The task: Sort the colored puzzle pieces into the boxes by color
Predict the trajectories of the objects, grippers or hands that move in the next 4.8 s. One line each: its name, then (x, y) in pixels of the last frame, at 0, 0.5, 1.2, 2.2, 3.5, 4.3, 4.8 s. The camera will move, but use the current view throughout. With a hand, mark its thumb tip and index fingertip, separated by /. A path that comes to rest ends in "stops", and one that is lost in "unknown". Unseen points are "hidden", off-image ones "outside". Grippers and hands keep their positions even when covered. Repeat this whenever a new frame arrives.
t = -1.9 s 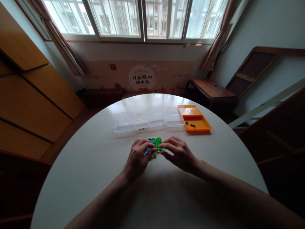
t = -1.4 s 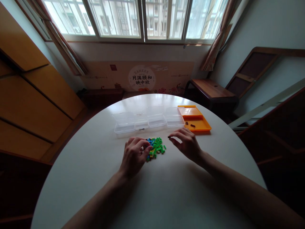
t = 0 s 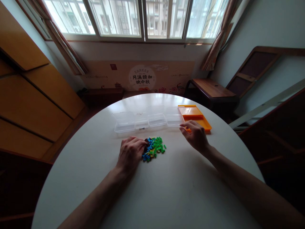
small brown puzzle piece: (147, 144) (154, 144) (161, 148) (188, 121) hidden hidden hidden
small brown puzzle piece: hidden hidden hidden hidden (144, 145) (158, 151) (162, 149)
left hand: (145, 145)/(147, 145) (154, 144)/(153, 145) (161, 148)/(160, 147) (138, 145)/(144, 141) (144, 145)/(145, 147) (156, 152)/(158, 154) (156, 152)/(157, 151)
right hand: (181, 128)/(180, 127) (169, 142)/(167, 140) (164, 150)/(162, 150) (190, 121)/(189, 121) (181, 128)/(179, 127) (161, 153)/(158, 153) (163, 149)/(162, 150)

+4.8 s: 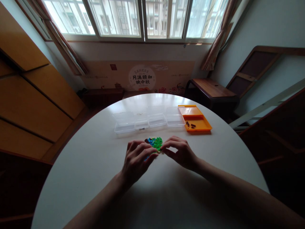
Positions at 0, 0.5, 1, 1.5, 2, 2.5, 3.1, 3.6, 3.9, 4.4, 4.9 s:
small brown puzzle piece: (161, 150) (193, 121) hidden hidden hidden hidden hidden hidden hidden hidden hidden
small brown puzzle piece: hidden hidden hidden (144, 146) (158, 150) (161, 151) (193, 119) hidden hidden hidden hidden
small brown puzzle piece: hidden hidden hidden hidden hidden hidden hidden hidden (144, 146) (157, 151) (162, 150)
left hand: (156, 153)/(156, 152) (142, 143)/(143, 143) (137, 148)/(143, 144) (143, 146)/(145, 147) (157, 149)/(156, 151) (159, 151)/(157, 153) (142, 142)/(142, 143) (142, 147)/(145, 146) (143, 146)/(145, 147) (153, 153)/(156, 152) (153, 153)/(155, 152)
right hand: (163, 150)/(161, 151) (193, 121)/(192, 120) (190, 122)/(189, 121) (183, 126)/(182, 126) (163, 153)/(162, 151) (164, 152)/(163, 154) (194, 119)/(194, 119) (189, 122)/(188, 122) (185, 125)/(183, 125) (164, 150)/(160, 147) (163, 151)/(162, 152)

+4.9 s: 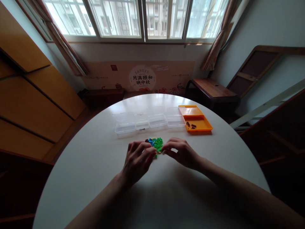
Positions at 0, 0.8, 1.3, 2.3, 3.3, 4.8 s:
small brown puzzle piece: (162, 151) (192, 122) hidden hidden hidden hidden
small brown puzzle piece: hidden (138, 154) (141, 151) (170, 137) hidden hidden
left hand: (153, 153)/(156, 152) (132, 153)/(136, 152) (141, 150)/(141, 150) (153, 153)/(152, 150) (143, 146)/(147, 143) (152, 149)/(152, 150)
right hand: (163, 151)/(162, 152) (193, 123)/(192, 122) (184, 127)/(183, 126) (172, 138)/(170, 138) (185, 127)/(184, 126) (166, 148)/(164, 147)

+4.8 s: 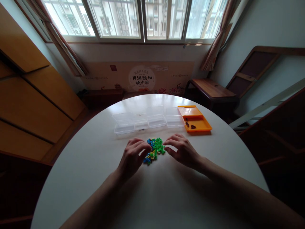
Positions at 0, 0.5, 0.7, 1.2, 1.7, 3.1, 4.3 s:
small brown puzzle piece: (151, 149) (158, 155) (159, 153) (191, 121) hidden hidden hidden
small brown puzzle piece: hidden hidden hidden hidden (144, 147) (166, 142) hidden
left hand: (151, 149)/(151, 150) (159, 158)/(158, 160) (159, 159)/(157, 159) (142, 145)/(143, 146) (142, 148)/(146, 147) (151, 151)/(153, 151) (142, 154)/(146, 152)
right hand: (165, 149)/(164, 147) (161, 157)/(160, 159) (162, 154)/(162, 157) (192, 120)/(191, 121) (187, 124)/(185, 124) (168, 143)/(167, 144) (183, 127)/(181, 127)

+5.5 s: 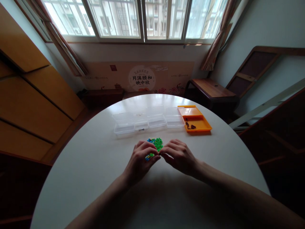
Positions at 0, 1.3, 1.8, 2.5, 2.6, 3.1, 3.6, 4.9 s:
small brown puzzle piece: (160, 154) (199, 125) stops
small brown puzzle piece: hidden hidden (146, 148) (159, 151) (159, 152) (167, 141) (191, 120) hidden
left hand: (160, 156)/(158, 157) (144, 148)/(147, 149) (146, 148)/(147, 149) (157, 151)/(158, 153) (158, 151)/(158, 153) (146, 145)/(148, 145) (141, 145)/(142, 144) (153, 150)/(153, 152)
right hand: (163, 154)/(162, 156) (180, 130)/(178, 129) (172, 138)/(170, 138) (160, 154)/(160, 156) (160, 153)/(160, 155) (170, 142)/(168, 143) (193, 120)/(191, 120) (160, 156)/(157, 155)

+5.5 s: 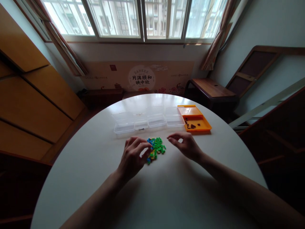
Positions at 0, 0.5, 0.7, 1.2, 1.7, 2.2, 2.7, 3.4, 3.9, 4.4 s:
small brown puzzle piece: (168, 138) (193, 120) (192, 120) hidden hidden hidden hidden hidden hidden hidden
small brown puzzle piece: hidden hidden hidden hidden hidden (147, 149) (157, 149) (159, 151) (166, 140) (192, 120)
left hand: (151, 149)/(151, 149) (147, 148)/(147, 147) (144, 148)/(146, 146) (145, 151)/(147, 153) (146, 151)/(147, 153) (146, 150)/(147, 152) (155, 149)/(156, 150) (157, 150)/(156, 151) (152, 148)/(153, 150) (147, 148)/(148, 148)
right hand: (169, 139)/(167, 139) (193, 119)/(193, 118) (192, 119)/(192, 118) (188, 122)/(187, 121) (183, 125)/(182, 124) (180, 129)/(178, 128) (163, 151)/(159, 148) (162, 151)/(160, 151) (168, 140)/(165, 141) (192, 119)/(191, 119)

